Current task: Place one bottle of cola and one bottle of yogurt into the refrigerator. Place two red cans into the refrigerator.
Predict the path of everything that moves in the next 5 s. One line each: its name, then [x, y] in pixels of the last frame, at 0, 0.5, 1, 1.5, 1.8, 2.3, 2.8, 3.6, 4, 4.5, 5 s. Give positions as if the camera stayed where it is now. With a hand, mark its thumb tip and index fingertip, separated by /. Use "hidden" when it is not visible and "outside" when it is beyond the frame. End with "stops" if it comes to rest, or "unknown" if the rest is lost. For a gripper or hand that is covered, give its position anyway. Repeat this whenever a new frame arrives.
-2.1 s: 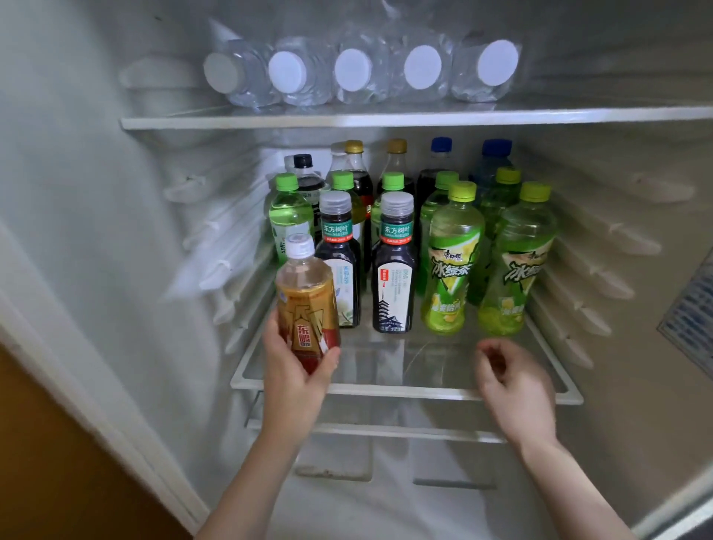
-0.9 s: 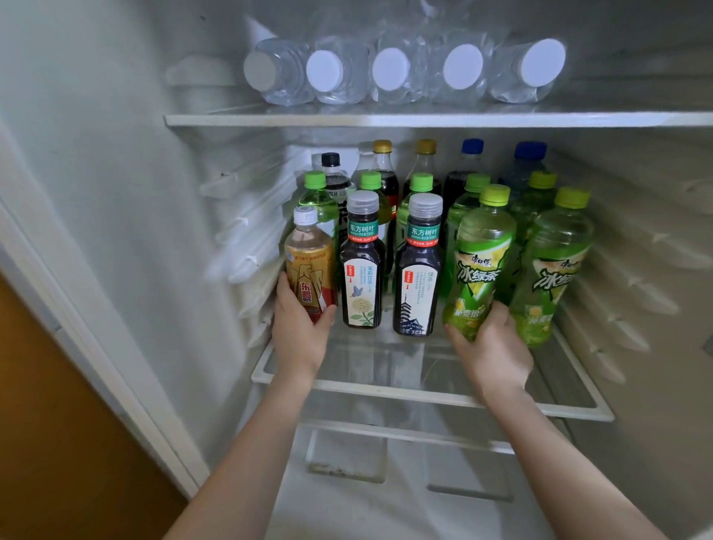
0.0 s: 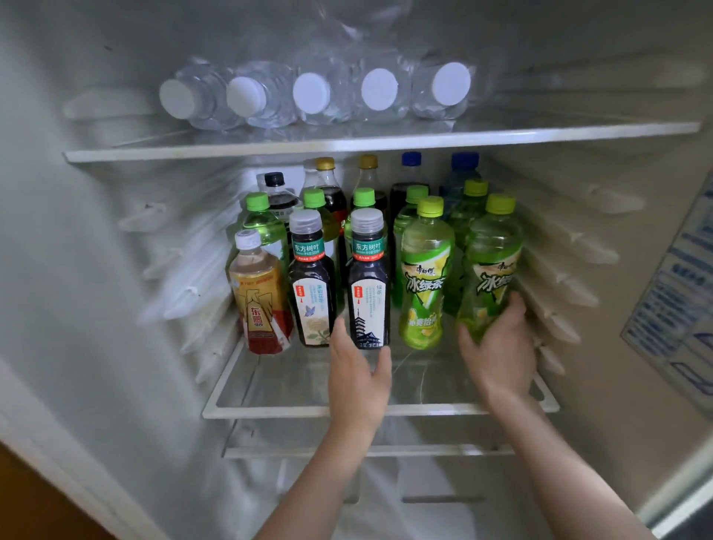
left hand: [384, 342]/[352, 310] [370, 327]/[353, 301] [366, 332]/[348, 304] [369, 385]/[373, 372] [377, 533]/[382, 529] outside unknown
right hand: [463, 325]/[513, 295] [464, 326]/[505, 300] [468, 336]/[508, 312] [486, 440]/[499, 410] outside unknown

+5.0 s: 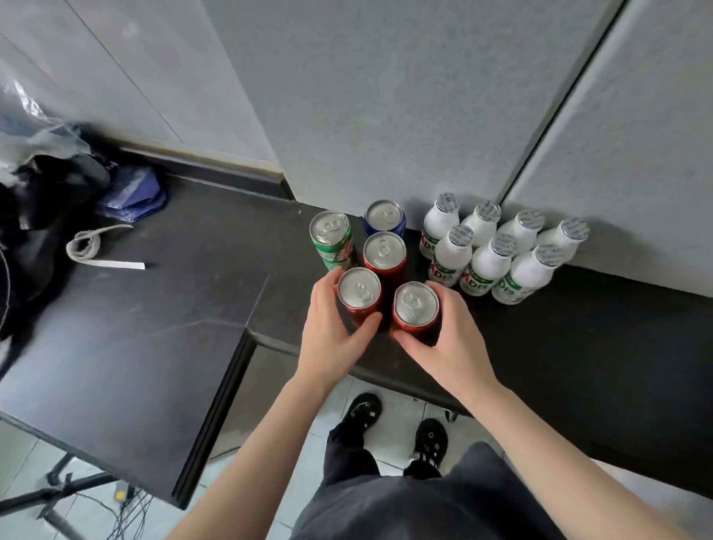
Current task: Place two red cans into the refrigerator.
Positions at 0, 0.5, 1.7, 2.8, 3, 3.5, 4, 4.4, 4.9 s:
red cola can: [360, 298] [353, 310] outside hidden hidden hidden hidden hidden hidden
red cola can: [414, 311] [428, 324] outside hidden hidden hidden hidden hidden hidden
left hand: [377, 315]/[343, 269] [367, 326]/[347, 271] outside unknown
right hand: [394, 333]/[423, 285] [391, 328]/[433, 303] outside unknown

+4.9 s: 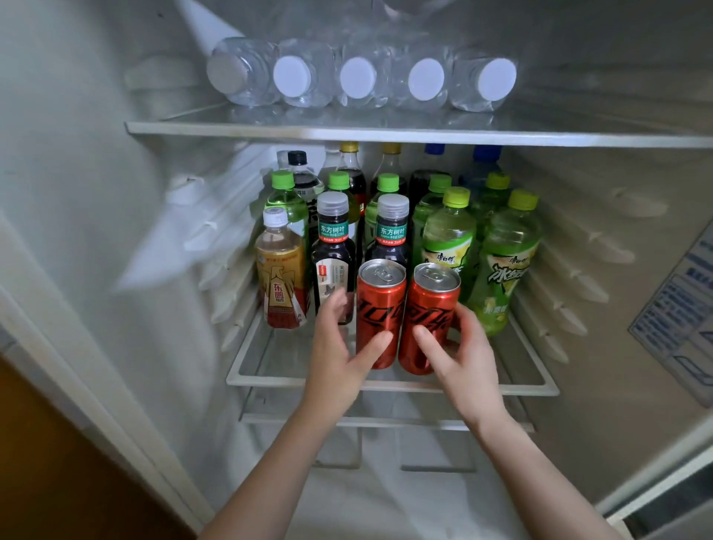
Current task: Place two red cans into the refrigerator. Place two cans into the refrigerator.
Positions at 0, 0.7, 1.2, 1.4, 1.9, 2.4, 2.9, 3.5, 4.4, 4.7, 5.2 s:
left hand: [390, 331]/[348, 287] outside outside outside unknown
right hand: [416, 327]/[436, 299] outside outside unknown

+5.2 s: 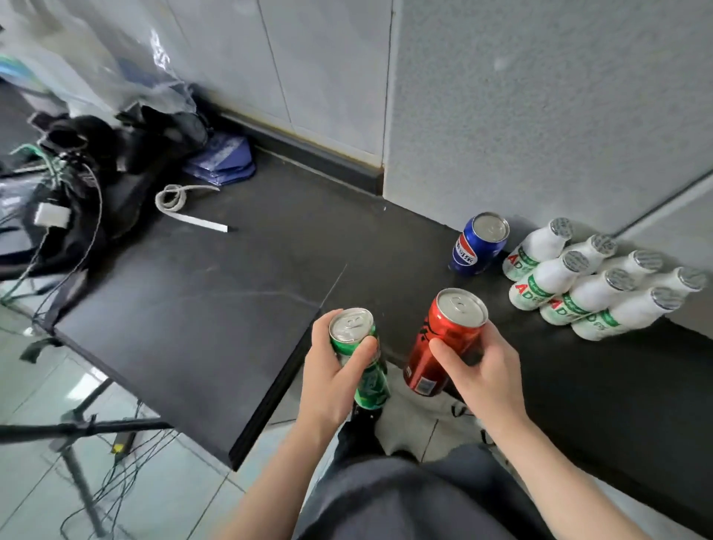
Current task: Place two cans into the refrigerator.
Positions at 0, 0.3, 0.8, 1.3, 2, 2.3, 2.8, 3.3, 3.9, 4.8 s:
red cola can: [443, 341] [384, 436] outside hidden hidden hidden hidden hidden hidden hidden
green soda can: [360, 356] [315, 493] outside hidden hidden hidden hidden hidden hidden hidden
left hand: [372, 343]/[354, 315] [313, 499]/[287, 468] outside unknown
right hand: [430, 347]/[445, 330] [365, 462]/[378, 422] outside unknown

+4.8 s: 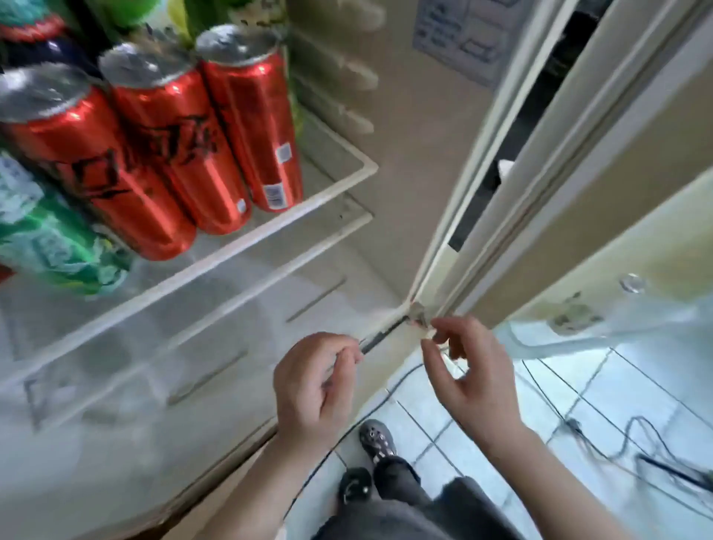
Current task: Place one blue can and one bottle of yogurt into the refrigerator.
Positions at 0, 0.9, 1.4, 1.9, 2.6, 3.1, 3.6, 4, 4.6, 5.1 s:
left hand: [343, 339]/[358, 346] outside outside outside unknown
right hand: [426, 341]/[428, 328] outside outside unknown

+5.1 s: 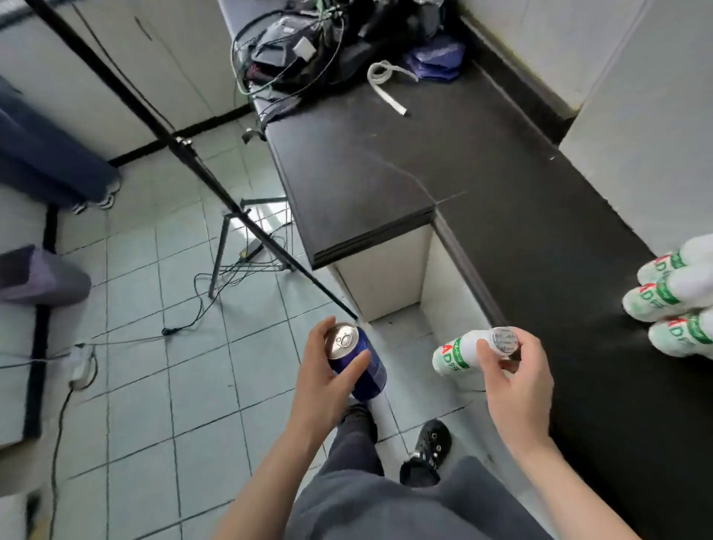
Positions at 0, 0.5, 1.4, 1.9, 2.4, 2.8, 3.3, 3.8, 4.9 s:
blue Pepsi can: [356, 361] [200, 433] outside outside outside outside outside outside outside
small white yogurt bottle: [472, 351] [248, 374] outside outside outside outside outside outside outside
left hand: [364, 354]/[341, 318] [160, 434]/[125, 417] outside outside outside outside outside outside outside
right hand: [480, 342]/[495, 333] [221, 367]/[233, 352] outside outside outside outside outside outside outside

